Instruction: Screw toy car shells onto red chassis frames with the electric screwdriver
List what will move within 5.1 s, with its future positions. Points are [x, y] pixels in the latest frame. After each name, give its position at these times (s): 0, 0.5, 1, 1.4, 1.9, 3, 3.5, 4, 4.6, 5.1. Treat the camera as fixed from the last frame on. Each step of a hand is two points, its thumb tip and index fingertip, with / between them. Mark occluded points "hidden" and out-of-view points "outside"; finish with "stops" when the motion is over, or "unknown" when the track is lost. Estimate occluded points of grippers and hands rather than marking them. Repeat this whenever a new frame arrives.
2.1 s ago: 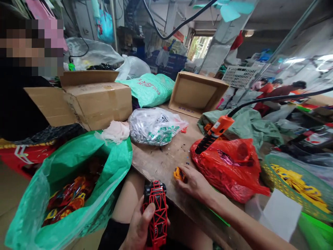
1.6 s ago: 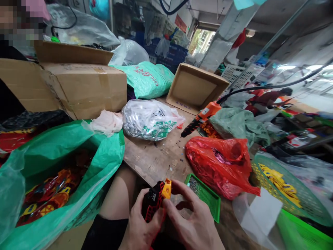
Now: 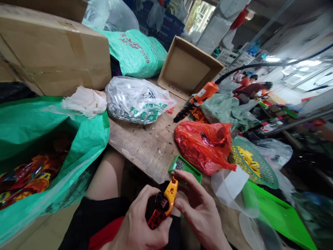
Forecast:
red toy car chassis frame: [158, 210] [159, 223] [155, 220] [150, 215] [148, 212] [148, 199] [151, 197] [153, 195] [156, 206] [156, 207]
yellow toy car shell: [171, 194] [165, 186] [160, 184] [156, 181] [152, 179] [153, 173] [155, 175] [156, 177] [161, 181] [161, 182]
orange electric screwdriver: [197, 100] [197, 100] [197, 100] [197, 100] [197, 100] [197, 100] [201, 92] [211, 104] [232, 156] [229, 155]
left hand: [163, 214]/[164, 202] [165, 203]/[167, 193] [154, 192]/[161, 199] [149, 186]/[158, 196] [146, 183]/[157, 194] [148, 177]/[153, 183] unknown
right hand: [174, 200]/[175, 176] [165, 187]/[164, 181] [157, 183]/[156, 182] [154, 186]/[153, 177] [152, 188]/[150, 177] [156, 182]/[153, 164] [185, 106]/[199, 93] [188, 106]/[190, 105] [208, 149]/[209, 150] [209, 148]/[209, 152]

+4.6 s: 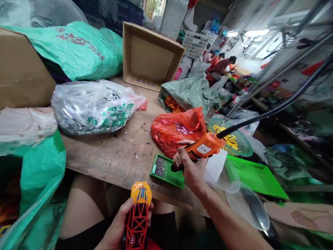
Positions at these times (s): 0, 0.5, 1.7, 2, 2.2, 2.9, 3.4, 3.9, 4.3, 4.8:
orange electric screwdriver: [197, 151] [194, 150] [198, 156] [207, 189] [200, 196] [190, 192] [179, 184] [174, 181] [194, 164] [194, 155]
right hand: [178, 146]/[181, 145] [178, 144]/[181, 147] [183, 147]/[186, 151] [182, 179]/[182, 181] [173, 188]/[172, 189] [167, 185]/[167, 186] [161, 176]/[167, 183] [156, 173]/[162, 179] [178, 152]/[183, 155] [180, 148]/[185, 152]

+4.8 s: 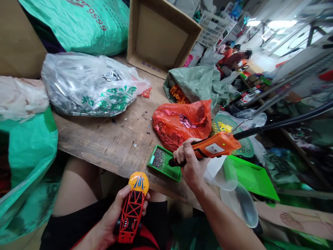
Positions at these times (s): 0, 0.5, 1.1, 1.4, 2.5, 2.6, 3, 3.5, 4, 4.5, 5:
orange electric screwdriver: [202, 150] [198, 149] [197, 149] [196, 149] [196, 116] [195, 117] [194, 113] [181, 114] [160, 83] stops
right hand: [184, 141]/[188, 146] [181, 141]/[183, 145] [180, 141]/[183, 145] [179, 141]/[182, 145] [168, 143]/[172, 134] [164, 148]/[170, 136] [164, 151]/[170, 138] [161, 150]/[163, 142] [170, 142]/[166, 138] [168, 156]/[163, 152] [168, 156]/[163, 151]

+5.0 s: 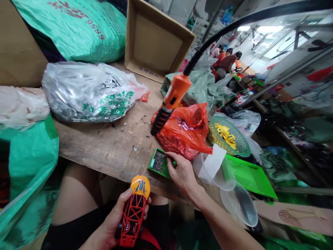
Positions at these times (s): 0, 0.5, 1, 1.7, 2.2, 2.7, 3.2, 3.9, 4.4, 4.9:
red toy car chassis frame: [133, 219] [133, 219] [133, 219] [133, 219] [133, 218] [133, 219] [133, 219] [133, 219] [134, 209] [135, 207]
orange electric screwdriver: [170, 103] [170, 103] [170, 103] [170, 103] [170, 103] [170, 103] [170, 103] [170, 103] [170, 103] [152, 91]
right hand: [168, 159]/[163, 154] [167, 166]/[164, 160] [159, 170]/[162, 158] [157, 181]/[160, 164] [168, 169]/[164, 161] [165, 163]/[162, 165] [164, 163]/[162, 164] [169, 151]/[167, 151] [140, 95]/[158, 76] [142, 97]/[149, 82]

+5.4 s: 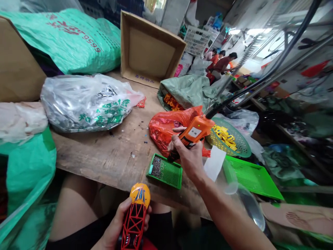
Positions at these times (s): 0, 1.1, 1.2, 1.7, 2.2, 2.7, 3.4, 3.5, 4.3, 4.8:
orange electric screwdriver: [188, 139] [188, 144] [188, 144] [192, 144] [212, 158] [210, 187] [205, 186] stops
right hand: [172, 135]/[173, 133] [173, 139]/[175, 141] [173, 139]/[176, 141] [176, 138]/[179, 141] [180, 154]/[182, 156] [164, 187]/[165, 192] [163, 187]/[163, 191] [162, 188]/[163, 191] [161, 190]/[162, 193] [159, 190]/[160, 193]

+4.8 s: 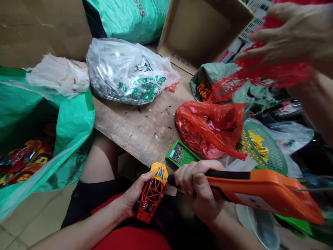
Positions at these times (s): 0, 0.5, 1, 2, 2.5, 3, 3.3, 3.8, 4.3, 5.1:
orange electric screwdriver: [237, 187] [234, 184] [238, 188] [245, 213] [242, 228] [238, 228] [237, 228] [244, 211] [265, 173] [244, 164]
right hand: [194, 173]/[196, 176] [193, 170]/[194, 175] [199, 173]/[199, 178] [198, 202]/[201, 194] [199, 216]/[192, 209] [195, 217]/[189, 211] [195, 217]/[189, 211] [208, 198]/[204, 197] [236, 153]/[231, 161] [222, 149]/[222, 155]

